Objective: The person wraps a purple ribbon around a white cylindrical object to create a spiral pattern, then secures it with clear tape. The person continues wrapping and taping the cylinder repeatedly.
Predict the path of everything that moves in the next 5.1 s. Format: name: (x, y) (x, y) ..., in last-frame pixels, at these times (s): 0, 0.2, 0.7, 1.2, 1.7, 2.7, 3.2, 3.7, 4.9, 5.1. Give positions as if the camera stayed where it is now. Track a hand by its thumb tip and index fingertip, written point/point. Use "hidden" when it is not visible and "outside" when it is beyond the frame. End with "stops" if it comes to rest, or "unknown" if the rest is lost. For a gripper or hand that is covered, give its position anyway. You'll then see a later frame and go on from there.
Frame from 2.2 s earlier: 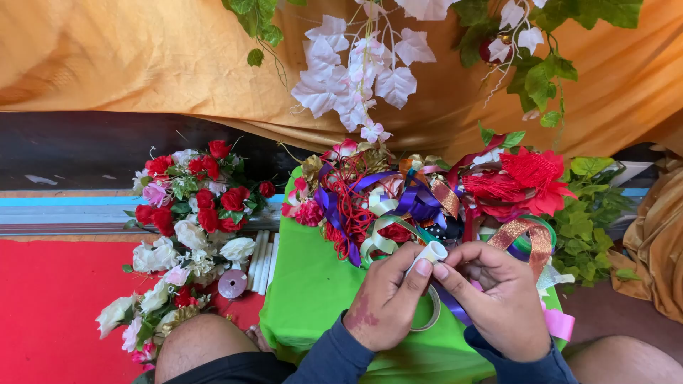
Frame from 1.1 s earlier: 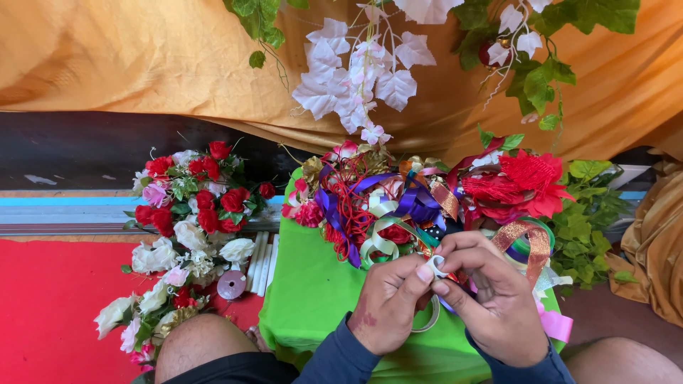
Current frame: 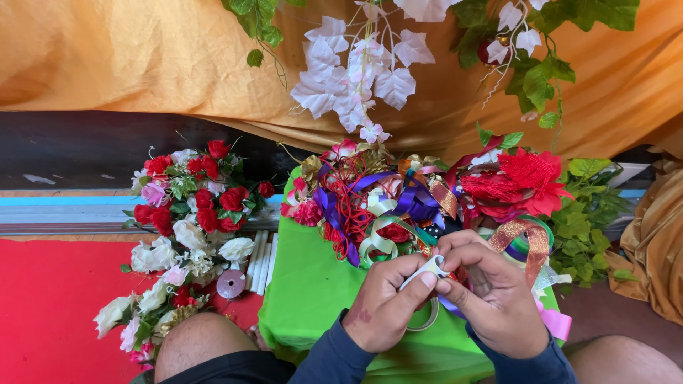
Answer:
white cylindrical tube: (417, 278) (417, 279) (422, 276) (430, 276) (420, 277) (427, 270) (425, 264) (415, 282) (379, 277) (378, 277)
left hand: (435, 275)/(418, 297) (437, 275)/(425, 296) (436, 274)/(429, 292) (432, 266)/(431, 295) (434, 268)/(426, 293) (430, 269)/(426, 294) (430, 262)/(430, 279) (419, 256)/(425, 264) (436, 273)/(424, 258) (436, 269)/(423, 257)
right hand: (438, 282)/(442, 272) (438, 283)/(442, 273) (444, 282)/(449, 270) (443, 282)/(448, 271) (440, 279)/(445, 268) (443, 277)/(447, 266) (441, 269)/(447, 257) (437, 269)/(442, 271) (452, 270)/(448, 268) (447, 269)/(445, 265)

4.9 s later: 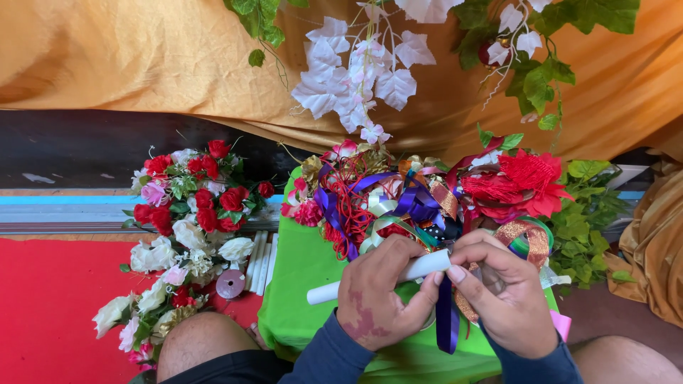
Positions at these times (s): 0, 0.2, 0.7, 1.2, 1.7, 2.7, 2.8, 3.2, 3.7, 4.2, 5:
white cylindrical tube: (380, 277) (379, 277) (374, 277) (365, 277) (362, 278) (373, 275) (374, 275) (400, 266) (414, 268) (420, 286) (418, 261)
purple satin ribbon: (447, 318) (447, 316) (437, 317) (433, 335) (432, 336) (445, 322) (439, 322) (433, 268) (450, 297) (438, 280) (432, 260)
left hand: (437, 273)/(425, 258) (437, 269)/(424, 257) (435, 273)/(424, 260) (428, 278)/(417, 267) (426, 285)/(412, 274) (438, 279)/(428, 254) (435, 274)/(430, 258) (423, 259)/(417, 259) (420, 258)/(435, 257) (422, 263)/(456, 258) (414, 250)/(413, 270)
right hand: (453, 270)/(449, 268) (448, 269)/(446, 265) (455, 273)/(445, 271) (449, 274)/(442, 276) (443, 278)/(442, 282) (446, 273)/(445, 271) (447, 273)/(446, 270) (432, 275)/(437, 262) (436, 274)/(437, 274) (436, 283)/(425, 277) (434, 269)/(438, 264)

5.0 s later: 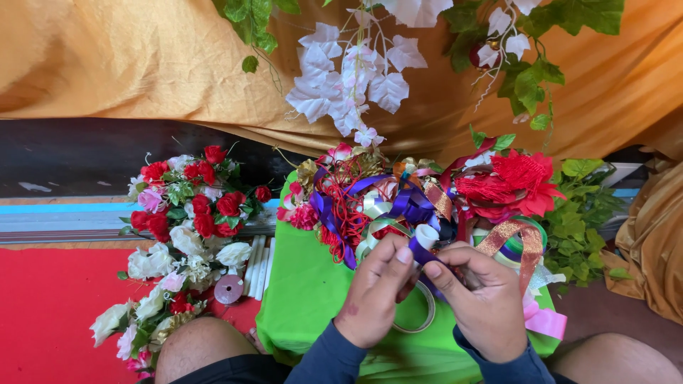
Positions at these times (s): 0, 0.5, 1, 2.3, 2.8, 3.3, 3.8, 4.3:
white cylindrical tube: (413, 261) (410, 283) (417, 287) (418, 262) (396, 277) (403, 288) (411, 257) (399, 266)
purple satin ribbon: (427, 260) (420, 265) (425, 270) (428, 263) (416, 256) (418, 263) (420, 254) (410, 250)
left hand: (408, 251)/(407, 271) (407, 255)/(421, 272) (411, 252)/(438, 294) (415, 254)/(413, 281) (402, 245)/(398, 268) (402, 255)/(426, 266) (406, 247)/(413, 274) (393, 244)/(401, 265)
right hand: (429, 270)/(433, 264) (428, 277)/(431, 257) (425, 280)/(419, 274) (426, 263)/(429, 271) (421, 266)/(426, 267) (420, 277)/(403, 265) (420, 252)/(423, 255) (415, 261)/(417, 257)

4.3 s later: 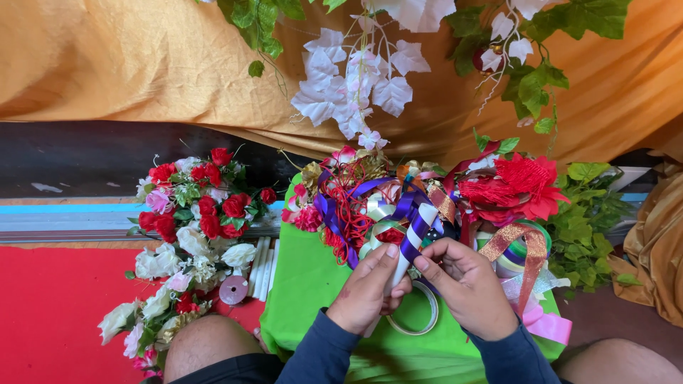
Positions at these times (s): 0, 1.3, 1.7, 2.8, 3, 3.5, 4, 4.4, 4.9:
white cylindrical tube: (401, 269) (408, 257) (406, 259) (369, 267) (358, 272) (352, 270) (335, 256) stops
purple satin ribbon: (413, 253) (422, 272) (423, 264) (403, 271) (394, 277) (392, 278) (384, 271) (381, 266) (381, 265)
left hand: (396, 246)/(403, 267) (410, 259)/(406, 274) (416, 258)/(413, 274) (365, 245)/(374, 249) (350, 246)/(365, 254) (344, 247)/(367, 260) (330, 234)/(339, 245) (332, 239)/(347, 224) (335, 240)/(350, 224)
right hand: (418, 264)/(420, 260) (421, 276)/(416, 263) (426, 279)/(427, 267) (425, 293)/(423, 291) (419, 300)/(417, 300) (430, 304)/(433, 299) (438, 306)/(445, 310) (428, 289)/(436, 300) (427, 288)/(436, 299)

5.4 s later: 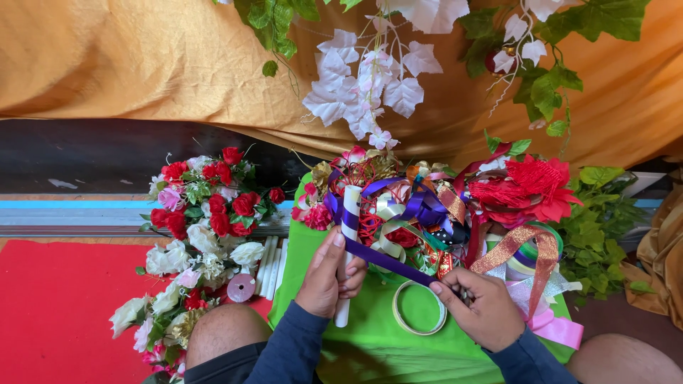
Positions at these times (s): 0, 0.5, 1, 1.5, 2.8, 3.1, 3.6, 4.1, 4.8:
white cylindrical tube: (346, 257) (346, 258) (347, 257) (351, 257) (359, 256) (379, 260) (382, 266) (391, 264) (378, 264)
purple satin ribbon: (388, 263) (390, 265) (395, 262) (395, 278) (394, 272) (406, 281) (406, 247) (404, 242) (392, 250)
left hand: (342, 236)/(357, 224) (344, 237)/(357, 233) (345, 237)/(354, 243) (352, 239)/(358, 249) (363, 243)/(363, 250) (383, 258)/(377, 263) (395, 268)/(382, 263) (399, 271)/(388, 262) (390, 264)/(385, 230)
right hand: (435, 288)/(445, 298) (435, 288)/(445, 297) (441, 292)/(447, 300) (444, 297)/(448, 306) (436, 300)/(433, 286) (411, 259)/(405, 241) (394, 258)/(400, 249) (405, 258)/(403, 245) (402, 266)/(405, 271)

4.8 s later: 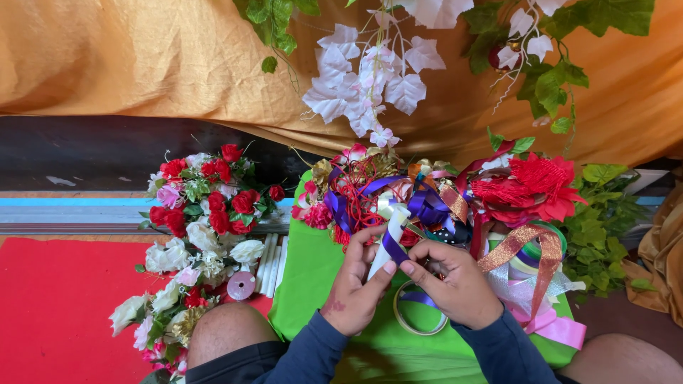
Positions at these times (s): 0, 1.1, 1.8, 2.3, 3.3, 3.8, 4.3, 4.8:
white cylindrical tube: (380, 263) (381, 268) (380, 273) (391, 281) (391, 300) (376, 278) (377, 282) (381, 286)
purple satin ribbon: (395, 250) (395, 258) (408, 282) (421, 296) (414, 309) (397, 274) (391, 266) (388, 268)
left hand: (392, 264)/(387, 229) (386, 261)/(394, 240) (389, 263)/(385, 271) (410, 277)/(405, 277) (395, 281)/(410, 290) (386, 260)/(385, 266) (381, 257)/(387, 255) (376, 263)/(393, 260)
right hand: (404, 266)/(407, 271) (404, 274)/(404, 267) (422, 261)/(416, 238) (423, 256)/(421, 239) (414, 274)/(405, 260) (395, 272)/(401, 273) (399, 273)/(398, 271) (392, 275)/(377, 265)

